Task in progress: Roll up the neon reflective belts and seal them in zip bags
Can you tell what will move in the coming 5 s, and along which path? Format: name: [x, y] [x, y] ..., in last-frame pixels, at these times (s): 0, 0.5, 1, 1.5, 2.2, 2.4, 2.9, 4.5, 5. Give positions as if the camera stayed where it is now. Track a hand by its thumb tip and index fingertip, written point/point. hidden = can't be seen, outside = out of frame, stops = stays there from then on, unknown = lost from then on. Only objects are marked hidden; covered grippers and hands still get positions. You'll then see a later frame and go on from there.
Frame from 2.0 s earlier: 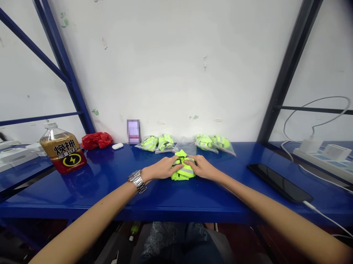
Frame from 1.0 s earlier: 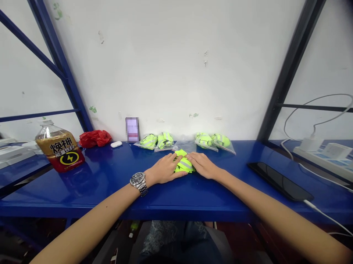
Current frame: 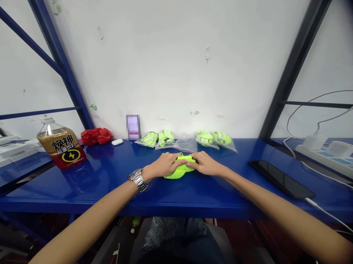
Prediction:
neon reflective belt: [180, 168] [178, 161] [173, 161] [178, 160] [178, 160] [179, 158] [186, 148] [185, 147] [188, 149]
left hand: [186, 161]/[182, 162] [179, 148]/[175, 154] [174, 149]/[173, 150] [180, 170]/[183, 146] [180, 169]/[178, 157] [182, 166]/[181, 155] [182, 135]/[182, 137] [188, 141]/[183, 131] [189, 139]/[189, 136]
right hand: [185, 163]/[191, 167] [180, 150]/[184, 156] [172, 160]/[173, 151] [173, 156]/[172, 154] [178, 176]/[173, 155] [178, 169]/[175, 155] [181, 147]/[183, 145] [190, 139]/[188, 135] [190, 138]/[188, 136]

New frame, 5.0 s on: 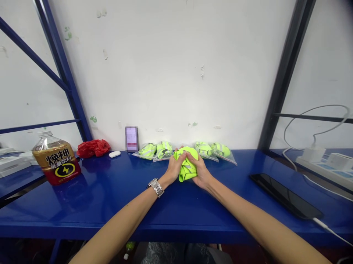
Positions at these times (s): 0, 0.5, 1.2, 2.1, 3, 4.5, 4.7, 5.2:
neon reflective belt: [186, 164] [190, 162] [200, 155] [195, 166] [190, 165] [188, 160] stops
clear zip bag: hidden hidden [185, 163] [162, 162] [157, 164] [167, 152] stops
left hand: [187, 153]/[187, 149] [185, 153]/[185, 147] [186, 173]/[188, 175] [186, 171]/[184, 169] [182, 175]/[184, 146] [182, 155]/[181, 159] [179, 157]/[179, 162] [184, 163]/[184, 166]
right hand: [188, 153]/[186, 150] [188, 155]/[193, 149] [197, 147]/[204, 145] [187, 158]/[193, 154] [183, 167]/[189, 158] [183, 165]/[184, 154] [182, 168]/[183, 155] [183, 166]/[184, 151]

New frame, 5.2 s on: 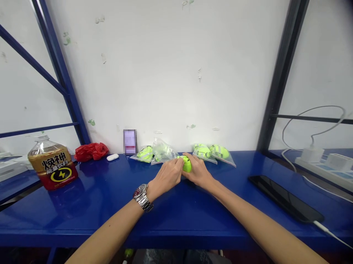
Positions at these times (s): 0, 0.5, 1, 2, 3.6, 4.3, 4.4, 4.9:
neon reflective belt: [186, 165] [185, 169] [183, 172] [185, 169] [170, 172] [170, 170] [171, 171] [181, 172]
clear zip bag: [164, 154] [164, 158] [167, 159] [161, 169] [171, 172] [171, 167] [172, 167] [181, 169]
left hand: [181, 166]/[182, 169] [178, 161]/[177, 166] [180, 170]/[182, 173] [176, 179]/[179, 154] [188, 185]/[188, 167] [186, 167]/[173, 140] [184, 166]/[178, 142] [174, 149]/[175, 152]
right hand: [180, 169]/[182, 154] [180, 167]/[181, 153] [184, 169]/[181, 162] [192, 169]/[183, 157] unknown

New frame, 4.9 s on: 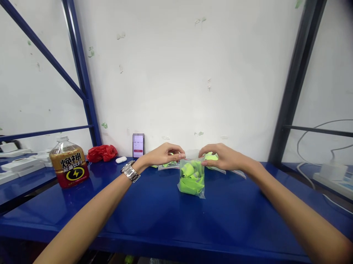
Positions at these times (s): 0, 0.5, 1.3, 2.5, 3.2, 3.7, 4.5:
left hand: [186, 157]/[186, 159] [183, 154]/[181, 155] [176, 157]/[179, 152] [179, 161]/[181, 163] [188, 163]/[187, 166] stops
right hand: [202, 162]/[199, 160] [206, 159]/[206, 161] [210, 159]/[205, 153] [206, 162]/[207, 164] [202, 163]/[202, 165] [201, 165]/[201, 167] [199, 165]/[199, 167]

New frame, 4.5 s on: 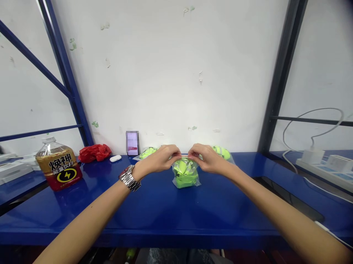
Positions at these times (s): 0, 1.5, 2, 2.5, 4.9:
neon reflective belt: [186, 174] [185, 175] [185, 174] [186, 173] [181, 152]
clear zip bag: [186, 172] [185, 173] [184, 172] [185, 171] [181, 153]
neon reflective belt: [202, 153] [202, 153] [202, 153] [202, 153] [203, 161]
clear zip bag: [202, 156] [202, 156] [202, 156] [202, 156] [199, 163]
left hand: [181, 157]/[180, 159] [175, 158]/[182, 160] [176, 156]/[177, 158] [173, 157]/[174, 160] [175, 187]/[173, 192]
right hand: [191, 158]/[191, 159] [195, 157]/[192, 160] [195, 155]/[193, 159] [207, 160]/[203, 160] [199, 172]/[200, 173]

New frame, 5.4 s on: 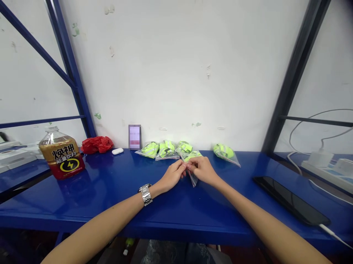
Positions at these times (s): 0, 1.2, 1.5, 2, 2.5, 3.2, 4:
neon reflective belt: [193, 156] [190, 162] [190, 162] [189, 166] [183, 165] [179, 181] [182, 172]
clear zip bag: [192, 161] [189, 163] [189, 163] [189, 166] [193, 159] [197, 157] [202, 155]
left hand: [186, 162]/[186, 171] [172, 165]/[170, 166] [180, 165]/[176, 161] [186, 170]/[177, 166] [170, 177]/[171, 172] [164, 197]/[166, 166] [178, 155]/[178, 152]
right hand: [189, 166]/[189, 172] [200, 154]/[200, 155] [202, 155]/[200, 159] [203, 157]/[201, 161] [206, 146]/[202, 147] [194, 154]/[198, 150] [196, 155]/[197, 140]

